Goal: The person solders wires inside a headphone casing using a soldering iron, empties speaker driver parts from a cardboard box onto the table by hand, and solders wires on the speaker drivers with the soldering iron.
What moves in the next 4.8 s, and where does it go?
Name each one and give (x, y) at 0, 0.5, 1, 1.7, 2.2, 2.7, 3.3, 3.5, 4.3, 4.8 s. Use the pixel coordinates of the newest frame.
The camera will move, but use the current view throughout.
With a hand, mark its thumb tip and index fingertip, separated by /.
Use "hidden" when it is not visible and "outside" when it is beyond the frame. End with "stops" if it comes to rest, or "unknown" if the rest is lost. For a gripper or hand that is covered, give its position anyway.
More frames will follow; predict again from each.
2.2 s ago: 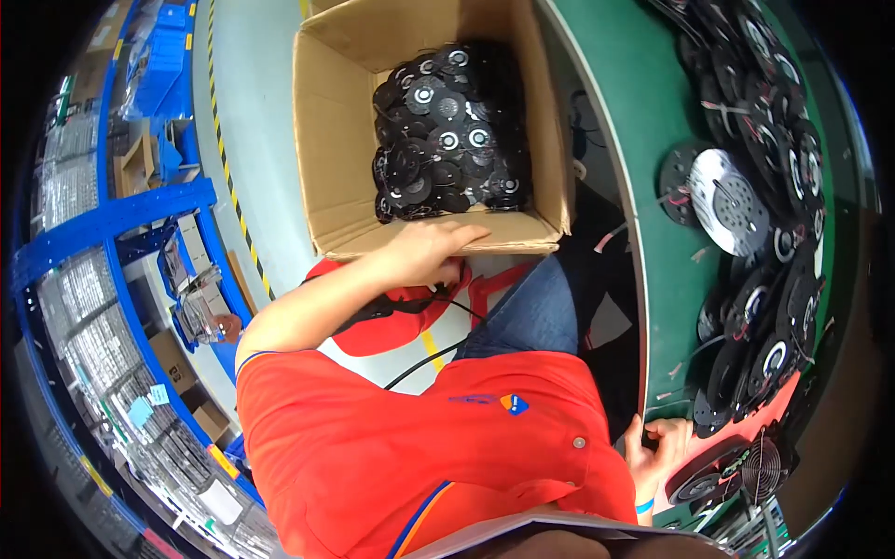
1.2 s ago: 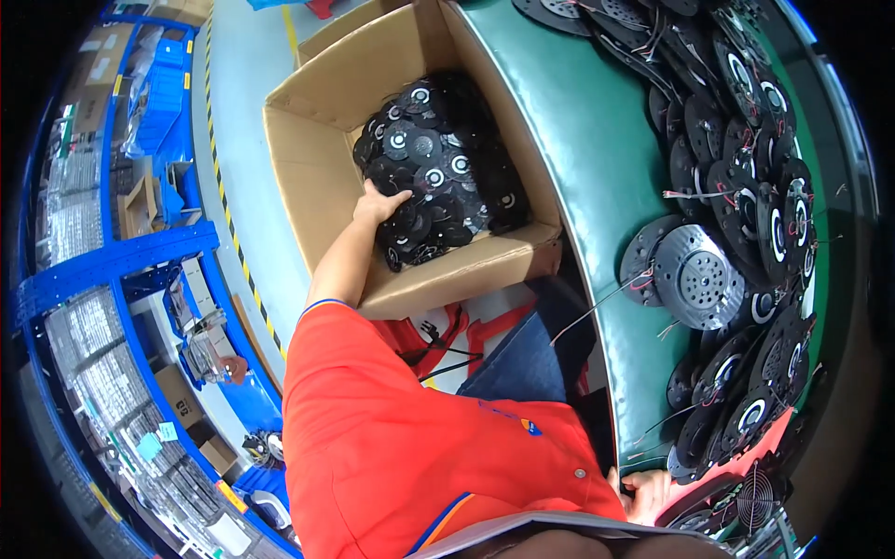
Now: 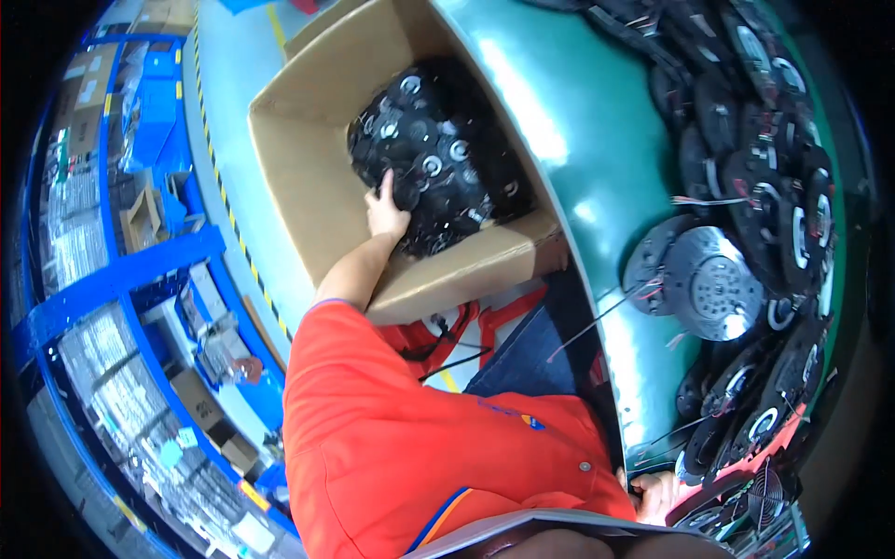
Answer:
stack of black speaker drivers: (403, 191) (380, 165) (782, 92) (826, 151) hidden hidden hidden hidden hidden hidden
black headphones with open ear cup: (713, 503) (713, 503) (713, 503) (713, 503) (713, 503) (713, 503) (709, 497) (701, 505) (661, 517) (667, 521)
left hand: (403, 210)/(388, 171) (389, 180)/(374, 154) unknown
right hand: (623, 471)/(636, 485) (617, 461)/(630, 475) (617, 456)/(633, 466) (606, 472)/(622, 476) (620, 550)/(618, 552) outside outside outside outside (660, 557)/(676, 556)

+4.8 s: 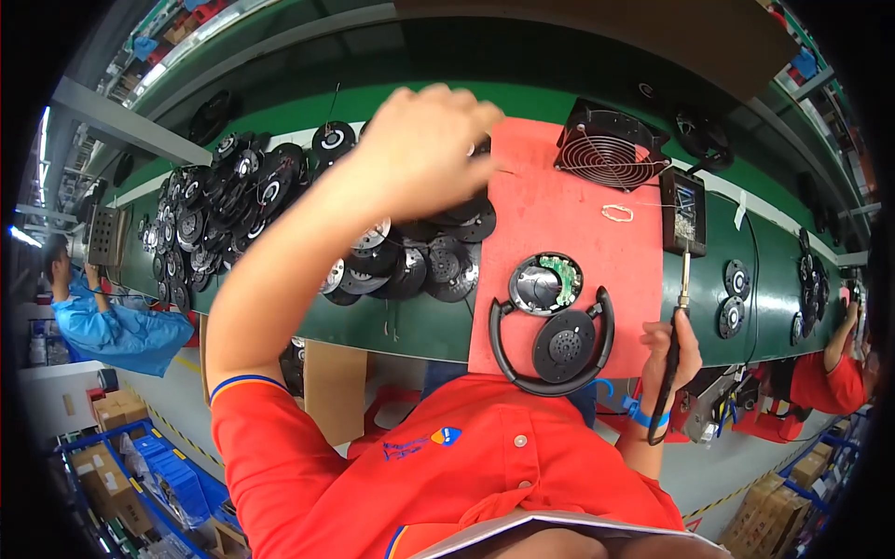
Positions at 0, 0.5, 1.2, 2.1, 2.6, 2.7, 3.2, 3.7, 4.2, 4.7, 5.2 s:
black headphones with open ear cup: (552, 324) (552, 324) (563, 326) (569, 331) (569, 331) (569, 331) (569, 331) (577, 319) (585, 309) stops
black-handled soldering iron: (677, 335) (630, 293) (646, 307) (637, 291) (636, 286) (632, 287) (654, 287) (654, 279) (686, 270) (663, 295) (659, 297)
round black speaker driver with wires: hidden (456, 112) (505, 208) (520, 248) (523, 254) (526, 254) (520, 252) stops
left hand: (491, 159)/(488, 122) (469, 131)/(464, 98) (489, 160)/(496, 171) (569, 292)/(581, 274) (569, 301)/(581, 295) (568, 304)/(581, 299) (564, 298)/(573, 293) (561, 274)/(569, 268) (570, 261)/(572, 256) (565, 267)/(567, 260) (565, 267)/(568, 261)
right hand: (660, 333)/(679, 307) (595, 308)/(614, 298) (613, 317)/(628, 306) (593, 298)/(608, 289) (599, 303)/(611, 292) (599, 307)/(608, 294) (611, 300)/(628, 285) (620, 291)/(634, 274) (681, 291)/(673, 249) (644, 308)/(651, 303) (635, 304)/(641, 300)

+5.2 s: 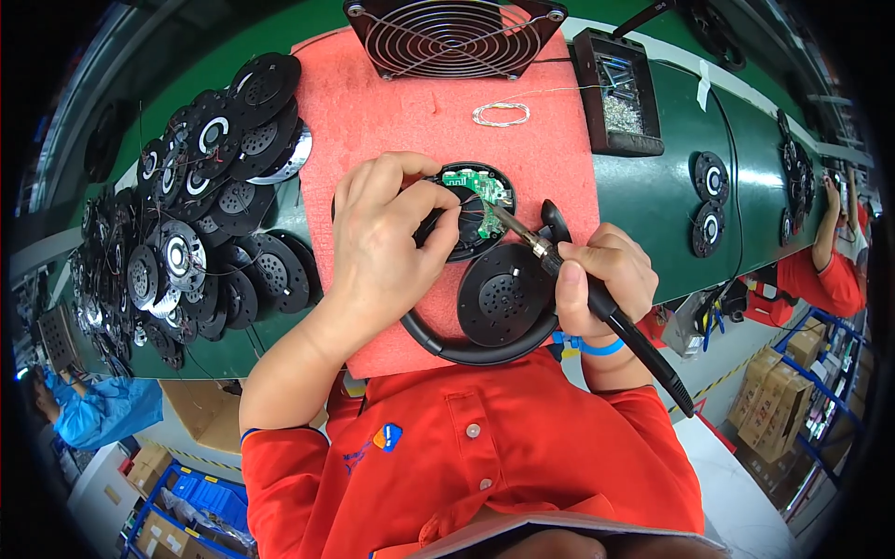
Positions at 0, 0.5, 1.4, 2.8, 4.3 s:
left hand: (443, 216)/(442, 208) (442, 216)/(441, 208) (439, 214)/(438, 206) (458, 213)/(462, 207) (457, 208)/(460, 198)
right hand: (558, 258)/(568, 252) (555, 257)/(564, 250) (575, 252)/(588, 240) (573, 255)/(589, 243) unknown

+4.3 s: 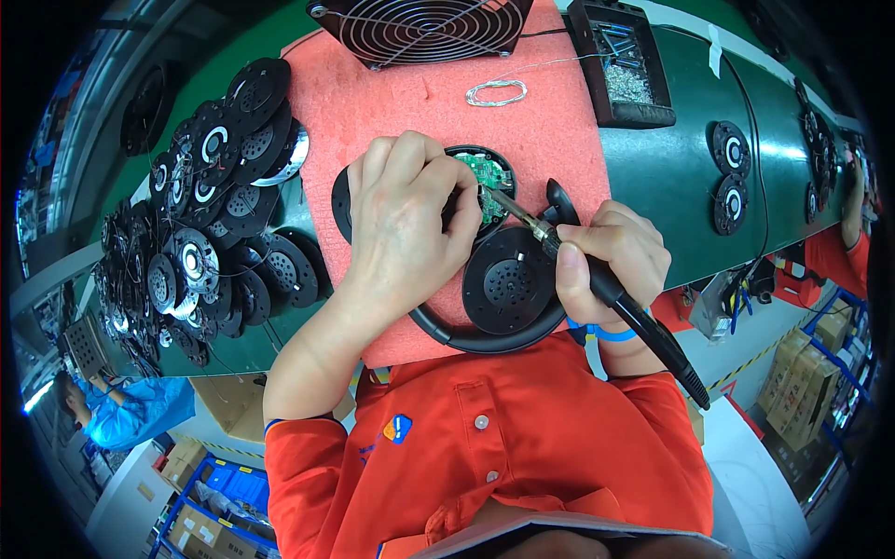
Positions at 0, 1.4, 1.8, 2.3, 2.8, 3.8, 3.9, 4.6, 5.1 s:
black-handled soldering iron: hidden (602, 260) (603, 261) (602, 259) (594, 282) (596, 278) (596, 278) (591, 284) (589, 282)

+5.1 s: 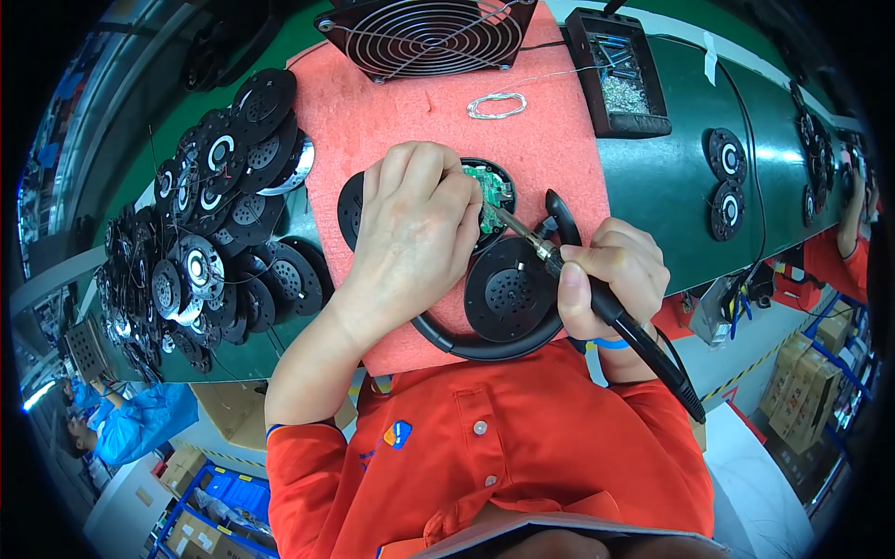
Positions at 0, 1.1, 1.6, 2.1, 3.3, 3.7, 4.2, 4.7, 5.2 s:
black headphones with open ear cup: (492, 264) (492, 264) (486, 262) (346, 352) (109, 74) (143, 130) stops
black-handled soldering iron: (587, 289) (597, 274) (632, 233) (675, 231) (624, 224) (630, 225) (630, 205) (622, 195) (622, 192)
round black speaker driver with wires: (364, 211) (365, 211) (375, 214) (324, 278) hidden hidden hidden hidden hidden
left hand: (466, 209)/(468, 198) (467, 210)/(469, 200) (439, 189)/(428, 158) (272, 220)/(262, 180) (277, 31)/outside (278, 83)/(258, 66) (282, 101)/(270, 90) (227, 96)/(229, 87) (108, 156)/(103, 142)
right hand: (563, 261)/(573, 255) (580, 256)/(593, 243) (640, 244)/(640, 216) (678, 203)/(673, 195) (597, 176)/(599, 177) (615, 170)/(616, 174) (621, 158)/(621, 163) (609, 143)/(614, 151) (610, 148)/(612, 152)

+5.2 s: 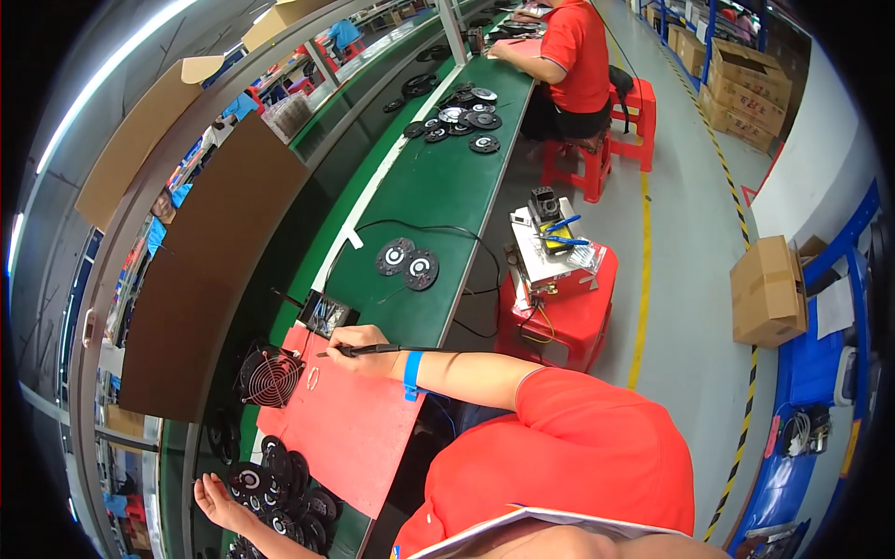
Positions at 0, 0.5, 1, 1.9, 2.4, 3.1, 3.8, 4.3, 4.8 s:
black-handled soldering iron: (364, 349) (366, 346) (368, 340) (576, 207) (571, 173) hidden hidden hidden hidden
red plastic stool: hidden hidden hidden hidden outside outside (576, 542) (603, 520) (593, 515)
left hand: (205, 480)/(198, 477) (273, 473)/(271, 471) (304, 460)/(288, 448) (379, 506)/(376, 502) outside outside outside (591, 538)/(583, 546) (570, 520)/(583, 521)
right hand: (332, 350)/(338, 348) (333, 348)/(339, 346) (341, 341)/(344, 336) (576, 195)/(578, 209) (565, 177)/(574, 178) (529, 200)/(537, 208) (528, 280)/(533, 279) (530, 286)/(531, 286) (534, 287)/(534, 287)

